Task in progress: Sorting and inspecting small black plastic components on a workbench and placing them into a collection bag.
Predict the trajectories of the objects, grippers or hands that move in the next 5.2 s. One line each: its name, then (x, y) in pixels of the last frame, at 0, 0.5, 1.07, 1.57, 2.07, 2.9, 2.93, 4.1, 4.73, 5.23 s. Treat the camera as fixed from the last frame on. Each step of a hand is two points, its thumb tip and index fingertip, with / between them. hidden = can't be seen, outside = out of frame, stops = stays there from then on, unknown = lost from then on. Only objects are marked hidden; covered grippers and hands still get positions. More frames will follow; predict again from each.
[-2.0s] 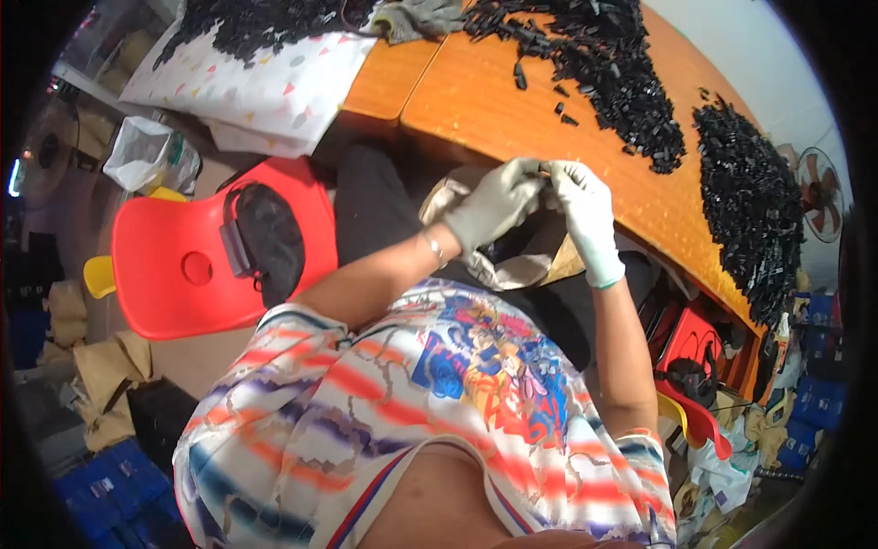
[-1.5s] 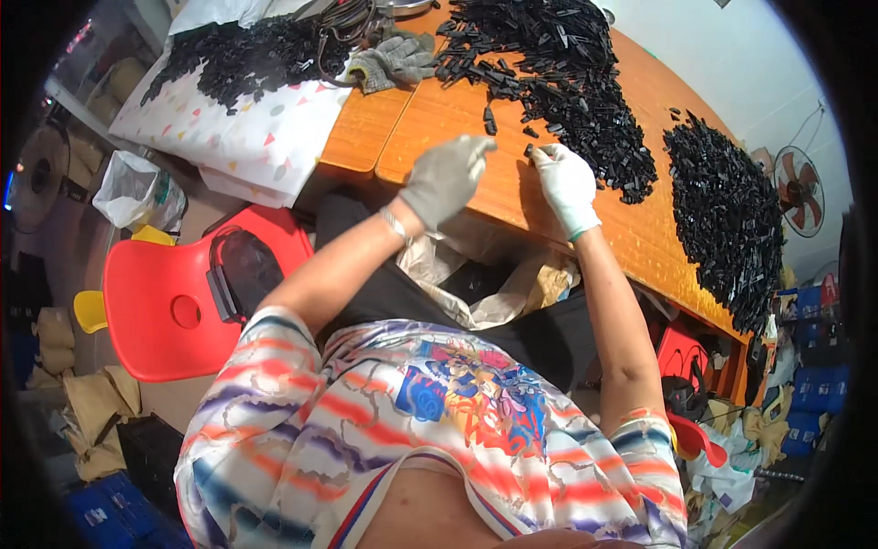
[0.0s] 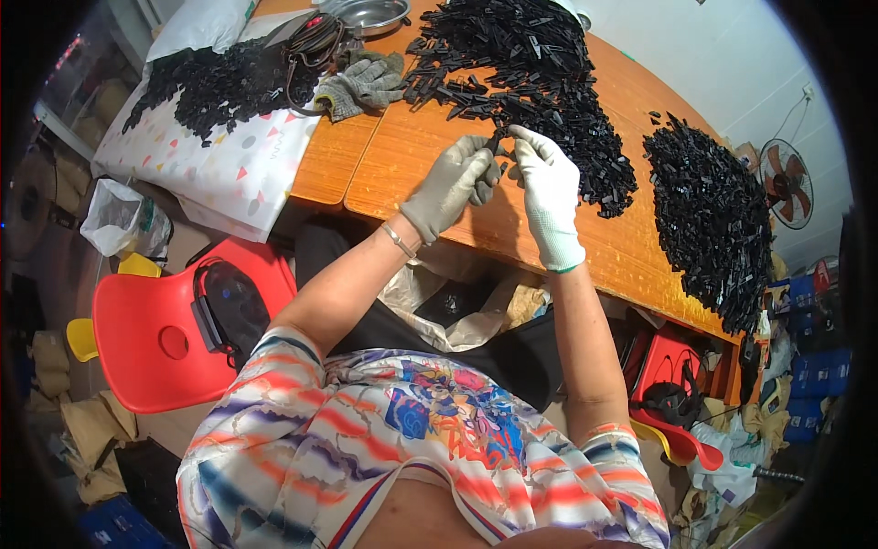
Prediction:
black plastic clip piece: (495, 140) (494, 144) (492, 152) (496, 172) (490, 206) hidden hidden hidden hidden hidden
black plastic clip piece: hidden hidden hidden hidden hidden (453, 111) (453, 111) (468, 157) (447, 154) (457, 149)
left hand: (487, 150)/(497, 152) (487, 155)/(495, 155) (486, 157)/(494, 161) (493, 168)/(500, 183) (481, 202)/(492, 197) (455, 140)/(447, 126) (454, 129)/(445, 117) (462, 160)/(464, 151) (450, 144)/(456, 148) (450, 149)/(461, 150)
right hand: (518, 144)/(512, 131) (509, 146)/(505, 130) (500, 154)/(500, 142) (502, 174)/(502, 167) (501, 203)/(490, 209) (500, 160)/(515, 169) (496, 162)/(512, 169) (470, 164)/(468, 161) (489, 161)/(488, 165) (474, 153)/(473, 147)

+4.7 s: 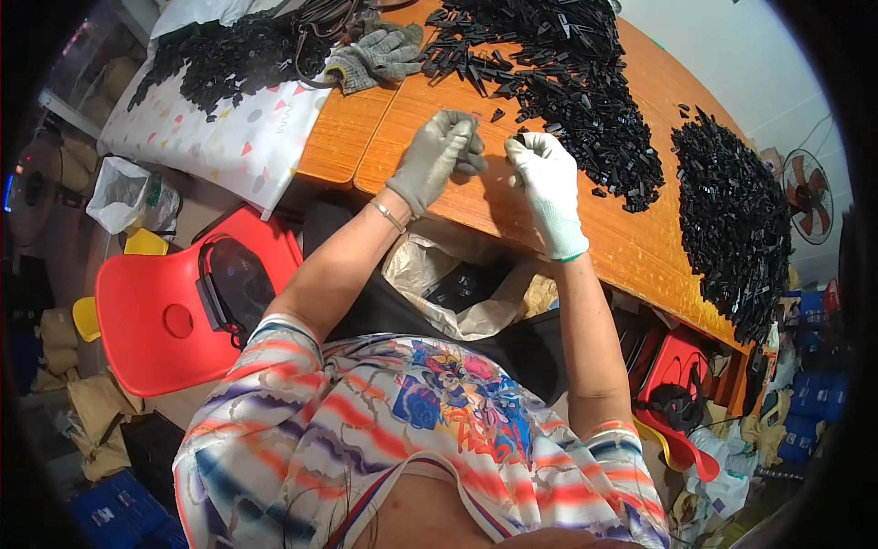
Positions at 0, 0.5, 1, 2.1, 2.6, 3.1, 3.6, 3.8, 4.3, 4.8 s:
black plastic clip piece: (466, 132) (477, 127) (490, 130) (496, 157) (495, 161) (476, 198) hidden hidden hidden hidden
black plastic clip piece: hidden hidden hidden hidden hidden hidden hidden hidden (492, 94) (490, 133)
left hand: (470, 121)/(476, 126) (470, 127)/(482, 129) (482, 135)/(489, 135) (485, 140)/(496, 145) (485, 145)/(495, 142) (470, 183)/(481, 179) (470, 95)/(480, 82) (471, 81)/(480, 74) (491, 102)/(479, 96) (499, 142)/(498, 138)
right hand: (511, 143)/(510, 147) (496, 133)/(495, 126) (496, 132)/(500, 120) (528, 144)/(514, 128) (524, 156)/(509, 161) (493, 175)/(493, 181) (505, 117)/(502, 116) (500, 118)/(500, 122) (516, 123)/(517, 126) (509, 136)/(503, 144)

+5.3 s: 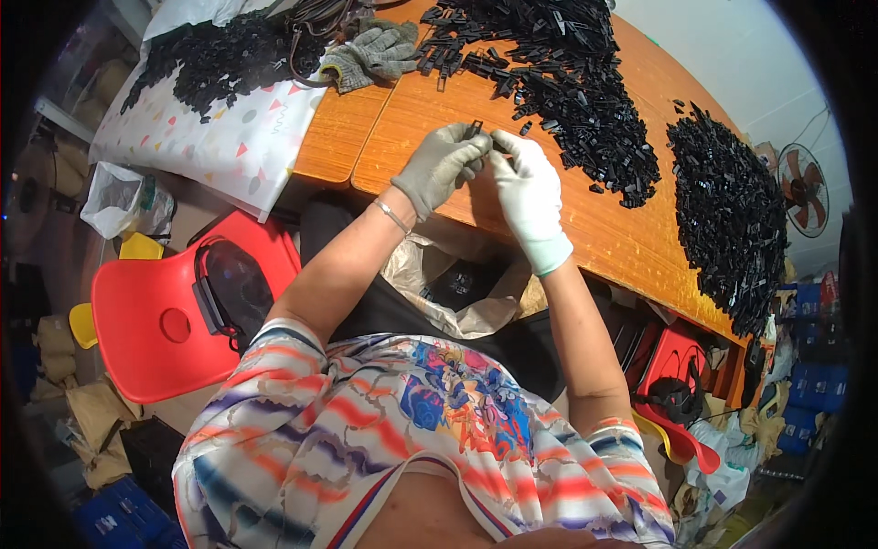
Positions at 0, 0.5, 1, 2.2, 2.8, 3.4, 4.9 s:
black plastic clip piece: (475, 130) (492, 137) (490, 135) (510, 130) (494, 158) hidden hidden
left hand: (485, 138)/(484, 144) (481, 129)/(494, 140) (478, 127)/(489, 143) (501, 131)/(504, 139) (483, 164)/(502, 162) (438, 109)/(445, 97) (462, 120)/(483, 130)
right hand: (497, 152)/(502, 137) (505, 147)/(505, 132) (503, 132)/(500, 122) (519, 125)/(510, 130) (497, 159)/(491, 169) (518, 119)/(533, 128) (502, 129)/(502, 121)

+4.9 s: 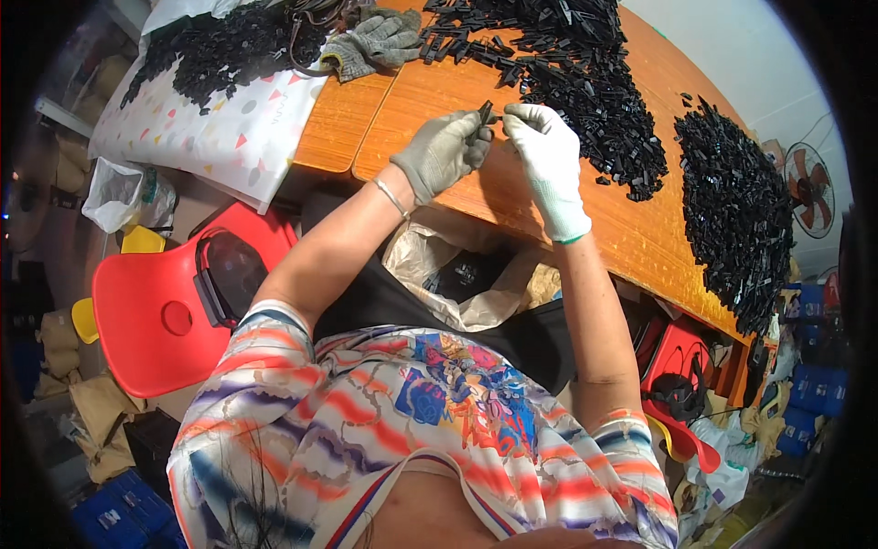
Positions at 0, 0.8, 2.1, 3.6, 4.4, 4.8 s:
black plastic clip piece: (484, 114) (486, 117) (487, 122) (484, 186) hidden hidden
left hand: (467, 109)/(489, 120) (479, 117)/(485, 132) (481, 124)/(487, 135) (476, 193)/(484, 188) (501, 77)/(508, 74) (499, 84)/(500, 78)
right hand: (508, 119)/(508, 111) (500, 121)/(503, 117) (497, 121)/(499, 121) (487, 183)/(492, 198) (524, 105)/(530, 108) (527, 114)/(530, 130)

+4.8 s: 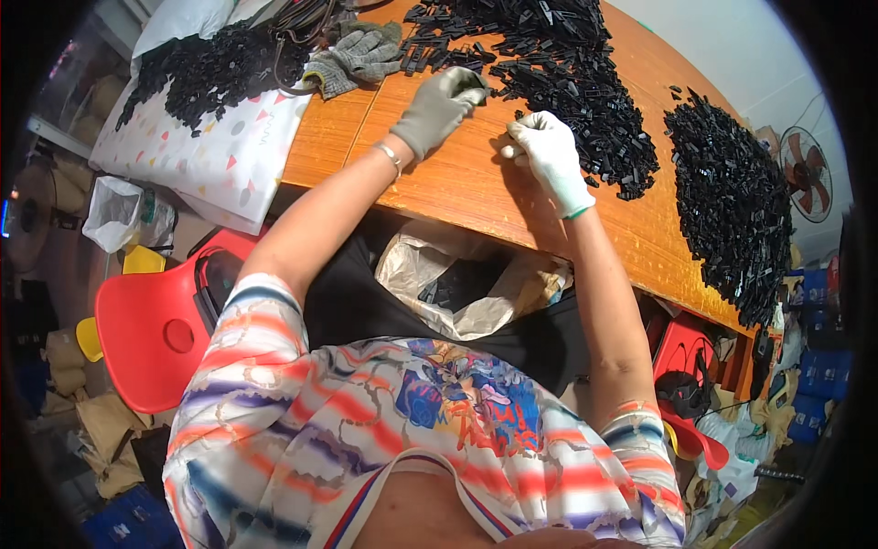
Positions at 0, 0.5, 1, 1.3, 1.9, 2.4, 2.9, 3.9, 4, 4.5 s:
black plastic clip piece: (480, 93) (457, 121) (467, 120) (474, 124) (475, 128) (481, 128) (486, 135) (494, 146) (494, 158) hidden
left hand: (481, 90)/(483, 84) (451, 114)/(465, 116) (467, 125)/(468, 130) (466, 125)/(475, 123) (465, 127)/(483, 130) (469, 133)/(480, 138) (481, 140)/(487, 145) (479, 141)/(489, 141) (485, 148)/(495, 145) (439, 236)/(449, 206)
right hand: (511, 119)/(516, 135) (497, 131)/(494, 131) (493, 150)/(484, 137) (495, 151)/(491, 145) (498, 124)/(491, 129) (492, 123)/(490, 117) (489, 140)/(495, 134) (519, 140)/(503, 152) (508, 149)/(494, 158) (508, 139)/(509, 145)

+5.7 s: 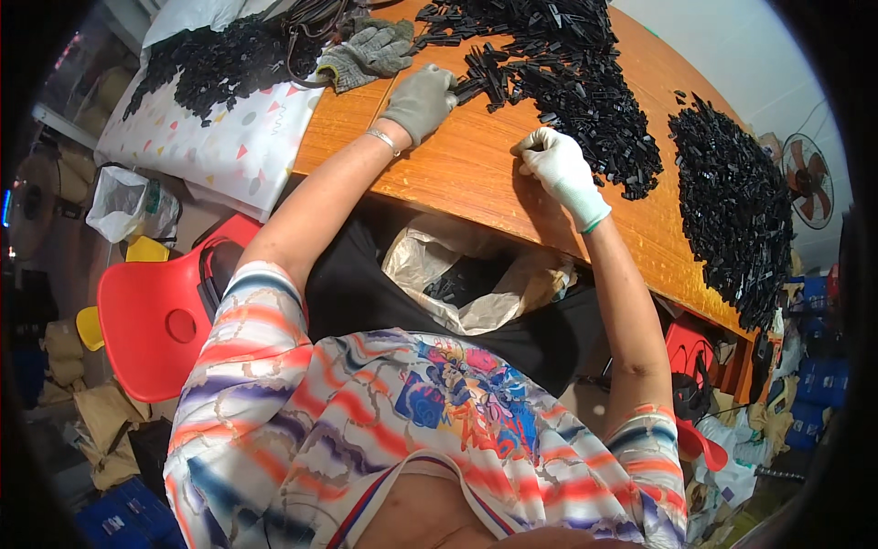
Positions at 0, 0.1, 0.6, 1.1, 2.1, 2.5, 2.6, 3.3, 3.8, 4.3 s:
black plastic clip piece: hidden hidden hidden (454, 84) (491, 140) (488, 130) (490, 132) (496, 137) (498, 150) (508, 142)
left hand: (452, 95)/(447, 84) (449, 97)/(444, 87) (445, 103)/(444, 94) (439, 96)/(434, 85) (497, 147)/(498, 143) (485, 134)/(501, 140) (485, 134)/(501, 142) (489, 140)/(496, 153) (488, 153)/(492, 158) (504, 138)/(504, 156)
right hand: (518, 151)/(518, 152) (517, 154)/(518, 157) (511, 158)/(521, 153) (503, 152)/(507, 137) (497, 161)/(502, 148) (521, 140)/(516, 134) (518, 133)/(514, 127) (505, 138)/(504, 132) (502, 156)/(506, 150) (516, 141)/(517, 141)

